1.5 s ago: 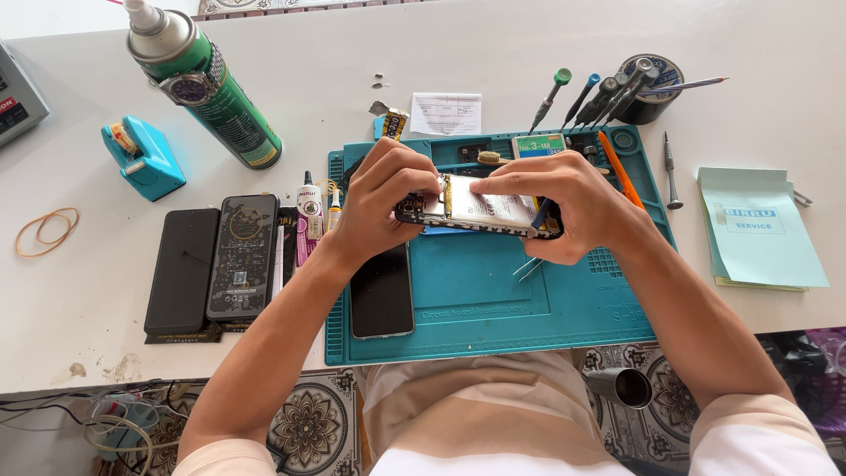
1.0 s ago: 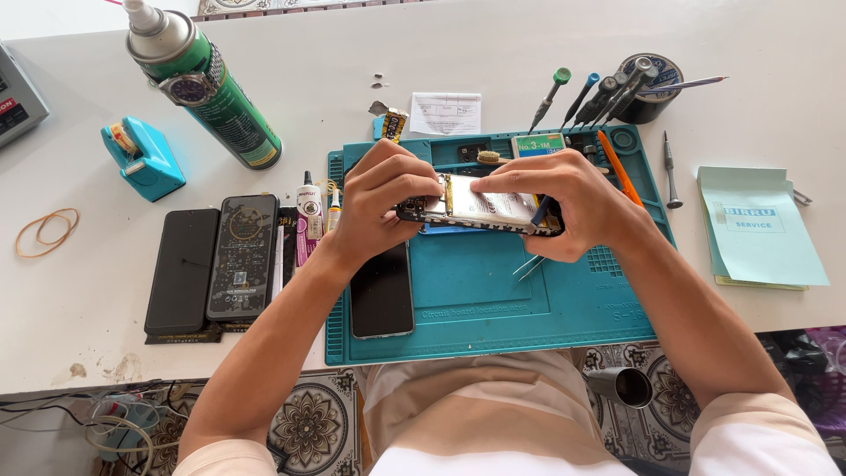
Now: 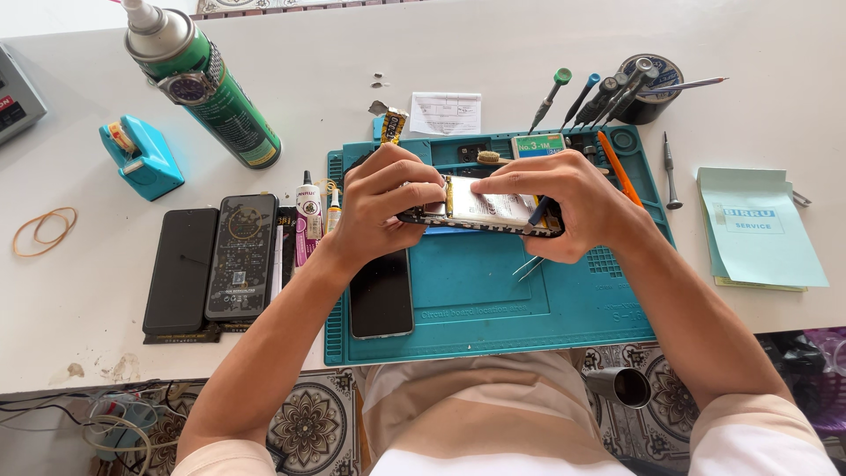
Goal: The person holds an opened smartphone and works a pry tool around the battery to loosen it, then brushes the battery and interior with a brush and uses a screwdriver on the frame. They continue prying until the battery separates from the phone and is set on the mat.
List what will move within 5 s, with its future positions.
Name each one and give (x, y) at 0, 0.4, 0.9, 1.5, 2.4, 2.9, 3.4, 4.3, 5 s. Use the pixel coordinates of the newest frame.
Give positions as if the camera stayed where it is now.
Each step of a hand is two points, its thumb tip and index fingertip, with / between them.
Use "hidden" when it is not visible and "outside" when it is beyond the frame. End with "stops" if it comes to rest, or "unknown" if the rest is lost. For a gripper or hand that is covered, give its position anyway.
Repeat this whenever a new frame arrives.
opened smartphone with exposed battery: (478, 205) (479, 208) (479, 207) (479, 208) (480, 207) (478, 208) (478, 209) (476, 204) (481, 222)
blue pry tool: (539, 213) (540, 214) (538, 214) (537, 211) (538, 212) (536, 214) (535, 214) (531, 213) (519, 245)
left hand: (426, 214)/(439, 196) (429, 214)/(436, 198) (428, 210)/(439, 197) (427, 211)/(436, 197) (434, 206)/(438, 188) (436, 207)/(434, 195) (434, 206)/(439, 193) (434, 200)/(432, 190) (452, 216)/(442, 214)
right hand: (539, 238)/(475, 191) (538, 240)/(476, 192) (538, 238)/(477, 191) (527, 236)/(476, 194) (528, 238)/(477, 193) (527, 238)/(477, 195) (528, 239)/(476, 194) (525, 244)/(470, 189) (501, 263)/(462, 214)

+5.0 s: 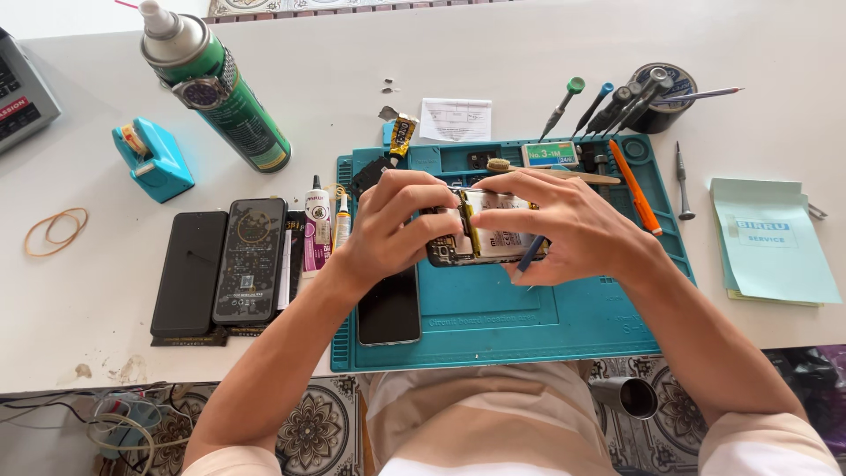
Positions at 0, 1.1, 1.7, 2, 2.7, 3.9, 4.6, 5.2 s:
opened smartphone with exposed battery: (492, 230) (488, 255) (488, 254) (489, 252) (487, 245) (483, 236) stops
blue pry tool: (530, 254) (530, 280) (532, 278) (539, 274) (537, 268) (530, 259) (529, 256) (534, 254)
left hand: (462, 224)/(453, 222) (468, 233)/(453, 229) (470, 231)/(456, 230) (469, 241)/(457, 236) (472, 235)/(461, 229) (463, 222)/(452, 215) (465, 223)/(452, 216) (471, 233)/(464, 223)
right hand: (511, 271)/(473, 221) (513, 284)/(476, 248) (511, 286)/(472, 245) (521, 289)/(473, 245) (515, 284)/(471, 242) (514, 272)/(470, 233) (514, 268)/(469, 231) (513, 271)/(487, 217)

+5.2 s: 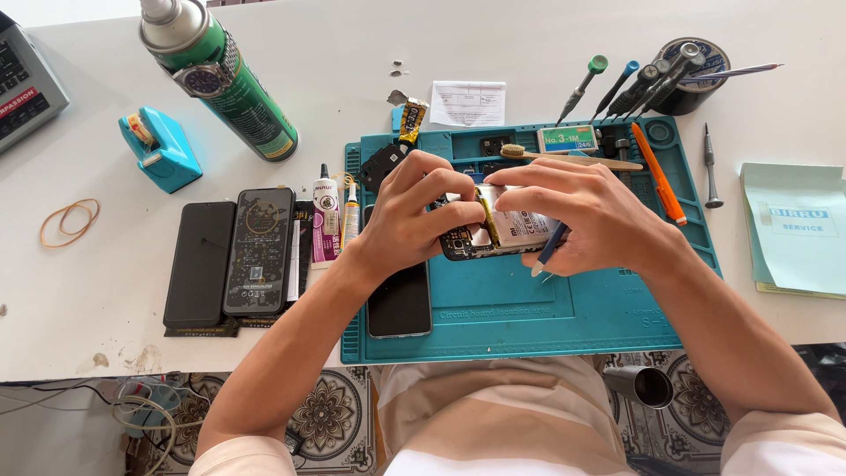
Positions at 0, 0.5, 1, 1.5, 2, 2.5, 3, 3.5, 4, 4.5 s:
opened smartphone with exposed battery: (501, 222) (502, 224) (499, 223) (498, 225) (502, 221) (504, 219) (505, 195) (483, 179) (437, 165) (459, 207)
wooden toothbrush: (572, 159) (572, 159) (572, 159) (572, 159) (572, 159) (572, 159) (572, 159) (572, 159) (565, 158) (548, 117)
blue pry tool: (551, 245) (553, 244) (550, 246) (550, 248) (550, 247) (554, 243) (551, 221) (574, 178) (592, 144) hidden
left hand: (485, 223)/(478, 213) (489, 234)/(480, 216) (483, 222)/(476, 214) (479, 215)/(470, 201) (479, 215)/(482, 199) (480, 209)/(483, 196) (489, 214)/(484, 180) (485, 181)/(498, 171) (398, 128)/(441, 126) (399, 137)/(489, 165)
right hand: (528, 262)/(503, 207) (531, 260)/(503, 206) (528, 258)/(486, 194) (529, 261)/(482, 202) (531, 259)/(490, 194) (534, 256)/(491, 195) (526, 232)/(509, 164) (488, 226)/(504, 155) (578, 164)/(579, 144) (575, 136)/(566, 125)

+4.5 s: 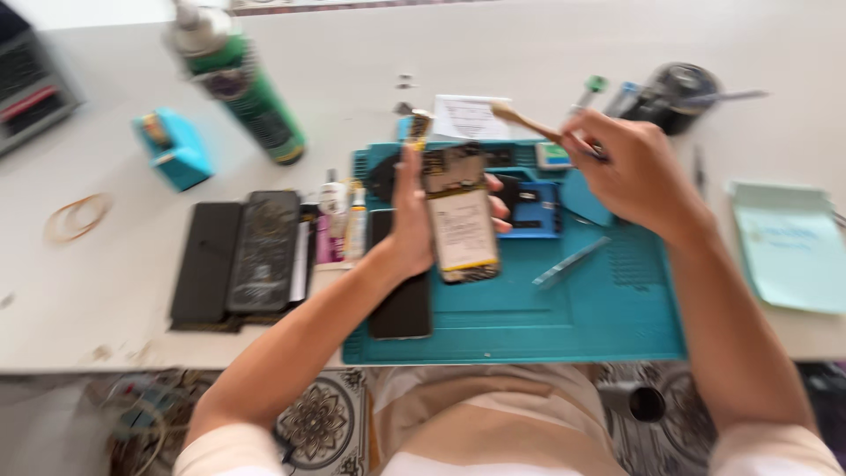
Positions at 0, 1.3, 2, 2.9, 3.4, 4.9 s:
opened smartphone with exposed battery: (461, 216) (471, 230) (474, 239) stops
wooden toothbrush: (549, 132) (516, 189) (517, 203) (521, 189) (513, 207) (519, 201)
left hand: (406, 147)/(491, 176) (432, 159)/(491, 151) (443, 160)/(503, 170) (440, 164)/(499, 168) (432, 164)/(494, 169) (453, 173)/(501, 173)
right hand: (573, 151)/(566, 141) (528, 193)/(546, 205) (531, 207)/(551, 215) (537, 192)/(559, 193) (527, 210)/(555, 212) (539, 205)/(564, 201)

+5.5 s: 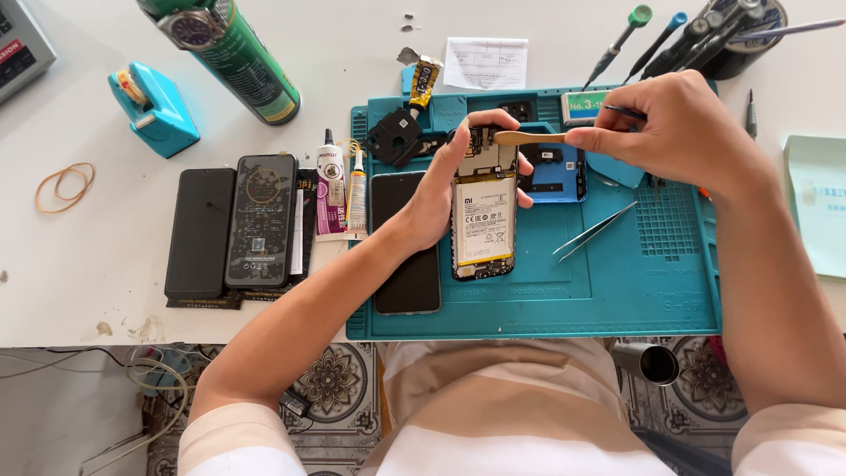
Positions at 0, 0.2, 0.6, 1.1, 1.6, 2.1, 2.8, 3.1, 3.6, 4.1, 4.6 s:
wooden toothbrush: (558, 138) (548, 142) (532, 154) (555, 130) (548, 132) (525, 173) (522, 170) (558, 132) (562, 133) (549, 155) (535, 165)
blue pry tool: (621, 111) (613, 117) (589, 133) (622, 101) (614, 109) (568, 156) (571, 146) (632, 102) (640, 102) (623, 117) (592, 129)
left hand: (457, 127)/(513, 124) (455, 127)/(513, 125) (452, 129)/(512, 128) (458, 130)/(518, 122) (447, 130)/(518, 119) (459, 130)/(528, 121) stops
right hand: (576, 141)/(612, 137) (566, 146)/(604, 142) (551, 159)/(583, 150) (569, 132)/(605, 126) (566, 136)/(604, 134) (533, 180)/(572, 181) (538, 173)/(589, 172) (577, 135)/(628, 134) (586, 132)/(633, 142) (576, 147)/(617, 148) (555, 159)/(600, 157)

